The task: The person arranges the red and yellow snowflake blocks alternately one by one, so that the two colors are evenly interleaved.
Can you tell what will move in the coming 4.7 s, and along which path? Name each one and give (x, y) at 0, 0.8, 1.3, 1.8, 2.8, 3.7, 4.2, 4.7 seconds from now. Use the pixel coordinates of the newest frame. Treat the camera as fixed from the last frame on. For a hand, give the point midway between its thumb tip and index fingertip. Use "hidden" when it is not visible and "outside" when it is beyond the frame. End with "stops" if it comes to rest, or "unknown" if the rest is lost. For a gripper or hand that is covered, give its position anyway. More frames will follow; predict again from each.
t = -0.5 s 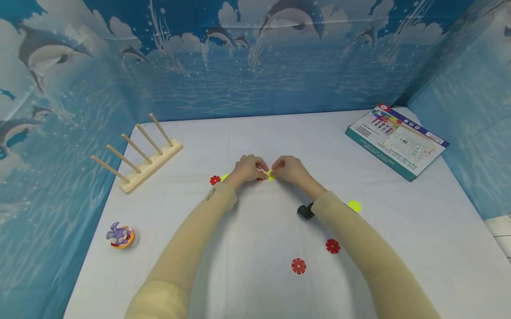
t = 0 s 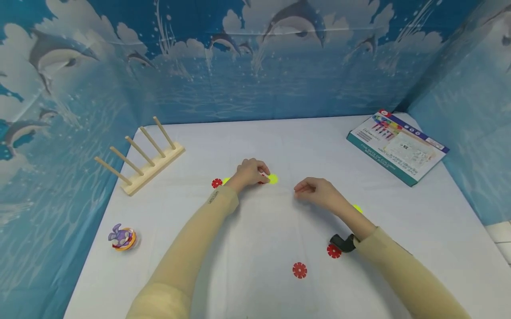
red snowflake block: (334, 251) (334, 251) (333, 250) (334, 251) (285, 182) (283, 177) stops
right hand: (304, 193) (336, 247) (338, 250) (338, 251) (294, 181) stops

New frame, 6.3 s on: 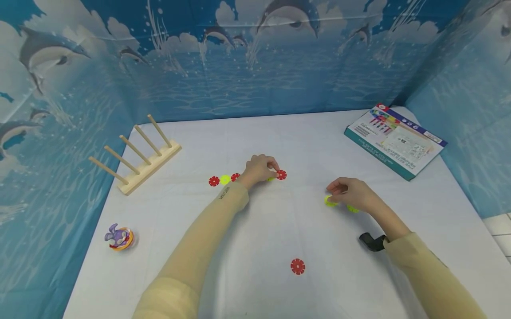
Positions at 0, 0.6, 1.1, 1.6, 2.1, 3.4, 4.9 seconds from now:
yellow snowflake block: (331, 201) (330, 201) (330, 200) (322, 196) (298, 174) (292, 173) (292, 174)
left hand: (285, 173) (286, 173) (285, 173) (286, 173) (286, 173) (286, 173) (296, 172)
right hand: (335, 196) (336, 200) (337, 201) (328, 193) (307, 171) stops

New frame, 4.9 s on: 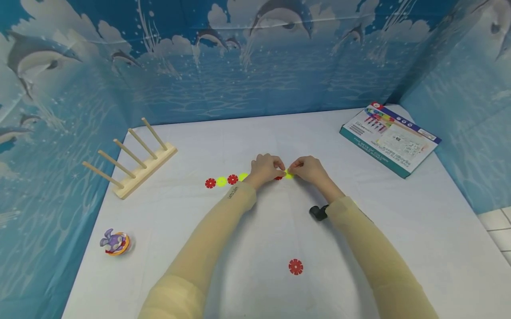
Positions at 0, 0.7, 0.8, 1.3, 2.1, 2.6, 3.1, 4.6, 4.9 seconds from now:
red snowflake block: (295, 267) (295, 267) (295, 267) (295, 267) (295, 267) (294, 268) (296, 211) (299, 172) (300, 172)
right hand: (299, 170) (305, 213) (305, 222) (300, 258) (303, 268) (300, 266) (304, 209) (308, 171) (309, 171)

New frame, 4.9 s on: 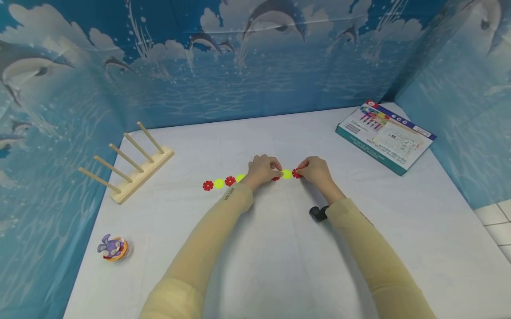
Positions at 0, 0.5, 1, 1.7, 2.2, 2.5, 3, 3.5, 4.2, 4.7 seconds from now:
yellow snowflake block: (346, 204) (346, 204) (346, 204) (346, 204) (346, 204) (346, 204) (348, 203) (347, 203) (324, 182) (310, 173)
left hand: (289, 173) (292, 171) (300, 171) stops
right hand: (306, 171) (306, 172) (307, 172) (315, 171) (342, 187) (354, 195) (356, 204) (355, 205) (333, 179) (319, 169)

